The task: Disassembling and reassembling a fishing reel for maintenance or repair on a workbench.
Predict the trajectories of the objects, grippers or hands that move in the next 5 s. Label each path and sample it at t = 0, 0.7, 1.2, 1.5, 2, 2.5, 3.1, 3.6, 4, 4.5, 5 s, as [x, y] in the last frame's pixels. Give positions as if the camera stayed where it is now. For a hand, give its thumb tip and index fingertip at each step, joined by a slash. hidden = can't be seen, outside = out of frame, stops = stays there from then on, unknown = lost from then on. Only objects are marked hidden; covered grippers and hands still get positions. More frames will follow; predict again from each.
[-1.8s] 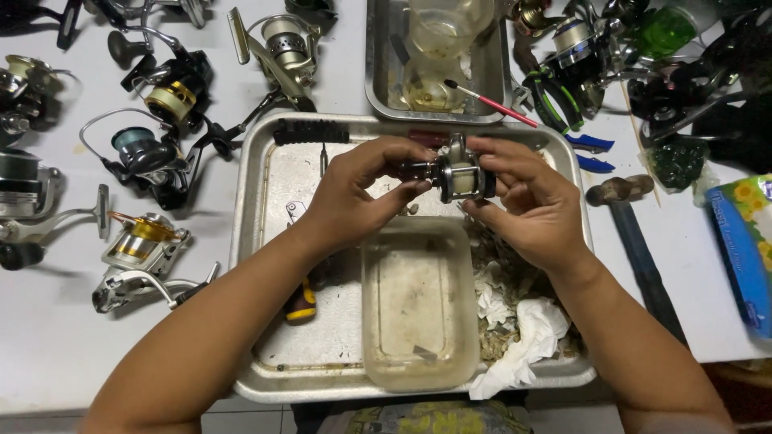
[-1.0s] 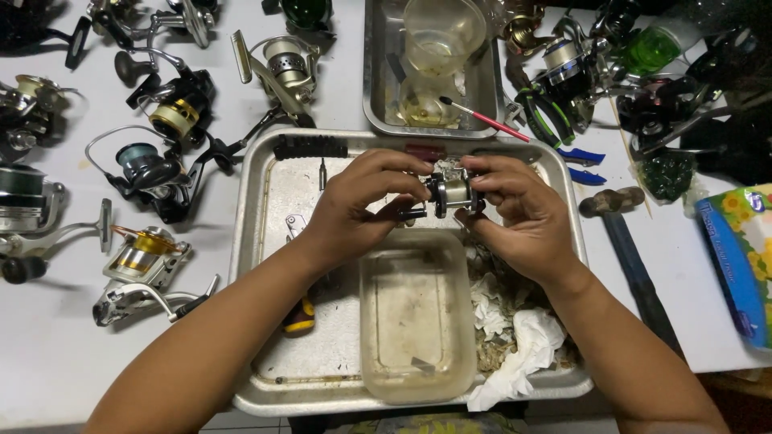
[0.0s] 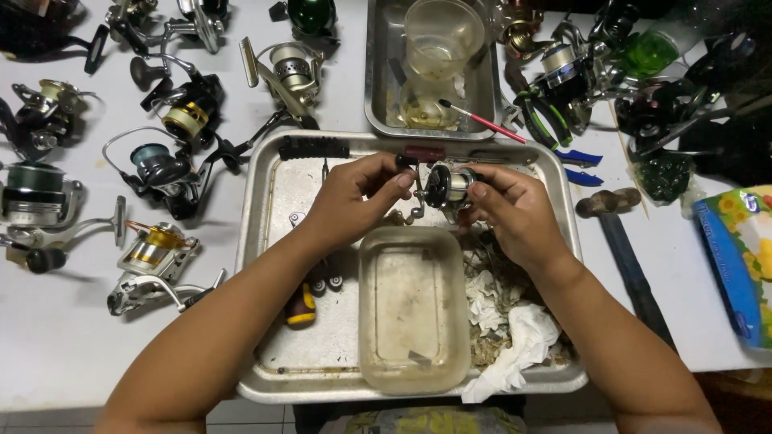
small black and silver baitcasting reel: [449, 187] [454, 195] [479, 176] [486, 160] [505, 106] [549, 225] [709, 181] [489, 61] [342, 25] [311, 57] [327, 46]
left hand: [411, 179]/[414, 182] [407, 181]/[408, 191] [397, 181]/[404, 167] [380, 233]/[387, 212] [357, 222]/[361, 208] [362, 226]/[369, 215] [361, 223]/[370, 210] [360, 227]/[358, 222] [352, 232]/[363, 225] [340, 226]/[342, 229] [339, 226]/[342, 231]
right hand: [476, 181]/[464, 169] [480, 185]/[452, 180] [503, 174]/[488, 176] [497, 173]/[477, 159] [507, 120]/[502, 97] [578, 233]/[568, 201] [741, 198]/[734, 180] [496, 70]/[494, 37] [348, 8]/outside [314, 39]/[295, 30] [317, 24]/[304, 17]

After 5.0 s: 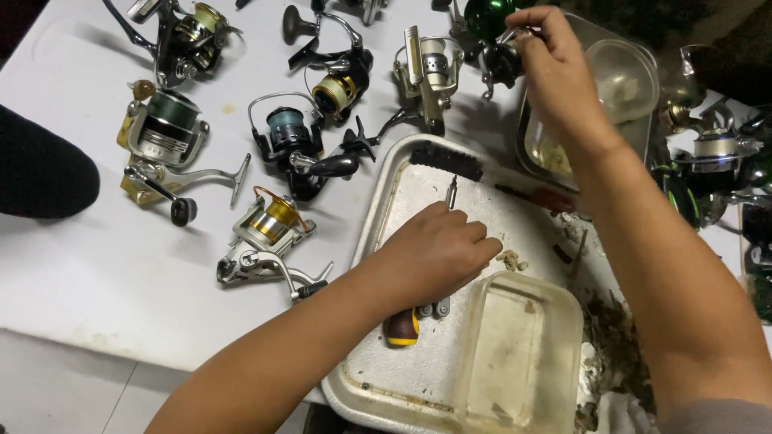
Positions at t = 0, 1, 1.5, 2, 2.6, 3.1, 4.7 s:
small black and silver baitcasting reel: [507, 60] [495, 106] stops
left hand: [463, 252]/[468, 258] [468, 252]/[465, 257] [480, 257]/[473, 258] [485, 269]/[485, 258] [513, 223]/[532, 176] [370, 92]/[316, 55] unknown
right hand: [520, 40]/[507, 27] [505, 74]/[492, 65] [556, 174]/[558, 160] [593, 236]/[618, 245] [691, 337]/[679, 310] [693, 334]/[700, 296] [711, 345]/[719, 306]

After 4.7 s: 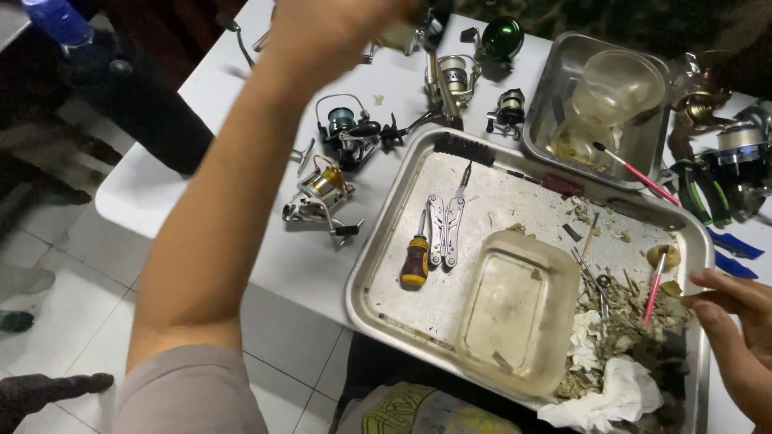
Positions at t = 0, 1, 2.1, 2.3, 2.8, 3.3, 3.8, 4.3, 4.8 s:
black and gold spinning reel: hidden [573, 224] [568, 224] [572, 224] [575, 217] [568, 241] [580, 210] [556, 196] [546, 199]
right hand: [704, 307]/[711, 269] [613, 206]/[604, 184] [616, 211]/[608, 186] [619, 212]/[606, 193] [613, 214]/[595, 193] [595, 215]/[583, 194] [624, 217]/[629, 187] [565, 243]/[597, 205] [607, 221]/[605, 209]

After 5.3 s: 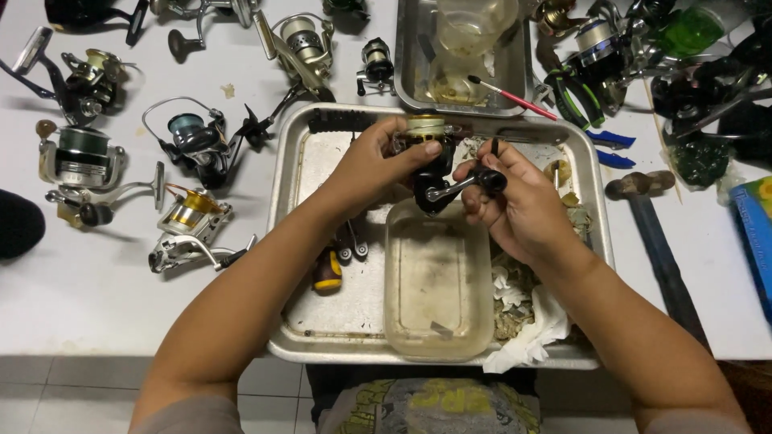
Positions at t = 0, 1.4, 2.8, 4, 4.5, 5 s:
black and gold spinning reel: [429, 159] [437, 137] [410, 159] [403, 158] [407, 157] [409, 162]
left hand: [435, 146]/[424, 138] [420, 161]/[420, 127] [423, 168]/[431, 148] [414, 155]/[434, 135] [418, 158]/[427, 136] [420, 146]/[433, 156]
right hand: [491, 159]/[484, 153] [497, 162]/[497, 151] [458, 158]/[451, 137] [448, 159]/[444, 133] [446, 152]/[443, 135] [456, 140]/[457, 130]

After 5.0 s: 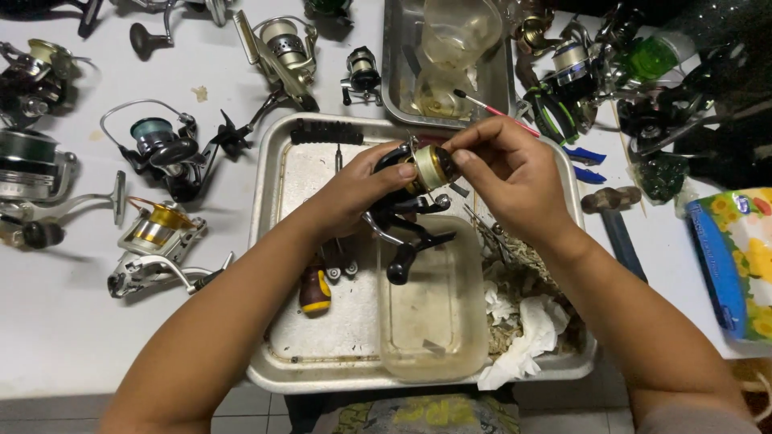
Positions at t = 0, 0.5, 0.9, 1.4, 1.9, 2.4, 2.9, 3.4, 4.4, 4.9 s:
black and gold spinning reel: [408, 178] [406, 178] [412, 175] [419, 179] [422, 183] [449, 144] [442, 126] [444, 134] [438, 137] [445, 138]
left hand: [421, 163]/[430, 172] [404, 153]/[428, 165] [417, 153]/[427, 166] [434, 167]/[427, 166] [435, 166]/[440, 179] [448, 108]/[469, 134] [441, 79]/[466, 134] [444, 104]/[468, 132] [438, 101]/[456, 146] [444, 109]/[450, 122]
right hand: [456, 158]/[457, 147] [451, 157]/[441, 142] [457, 158]/[450, 147] [462, 167]/[458, 150] [464, 163]/[458, 150] [492, 122]/[485, 108] [477, 81]/[476, 83] [479, 97]/[473, 90] [482, 104]/[479, 97] [484, 114]/[473, 96]

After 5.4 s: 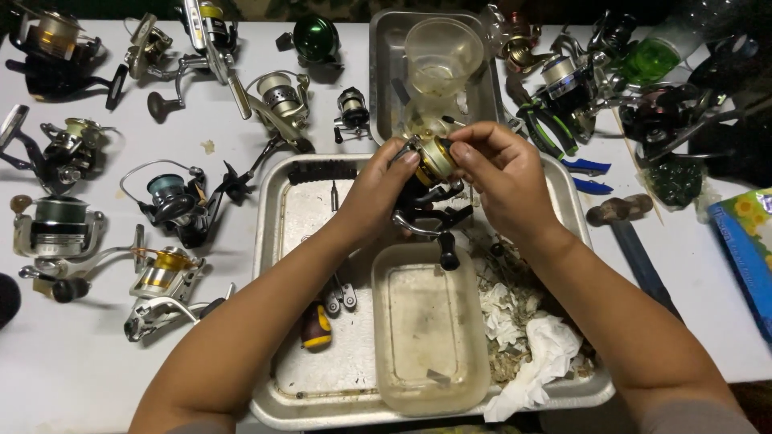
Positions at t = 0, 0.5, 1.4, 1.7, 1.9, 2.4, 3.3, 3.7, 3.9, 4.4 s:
black and gold spinning reel: [420, 172] [420, 176] [421, 180] [418, 175] [419, 175] [422, 175] [422, 177] [419, 170] [418, 169] [407, 156]
left hand: [410, 144]/[425, 153] [412, 147]/[429, 160] [420, 150]/[433, 161] [414, 146]/[429, 157] [414, 149]/[431, 159] [418, 149]/[432, 161] [426, 160]/[434, 163] [438, 177]/[428, 159] [431, 173]/[426, 158] [421, 161]/[423, 148]
right hand: [455, 144]/[451, 134] [459, 148]/[456, 140] [454, 156]/[451, 151] [452, 150]/[447, 136] [454, 151]/[443, 138] [460, 147]/[458, 140] [462, 148]/[457, 142] [455, 146]/[452, 132] [458, 148]/[448, 136] [446, 130]/[445, 120]

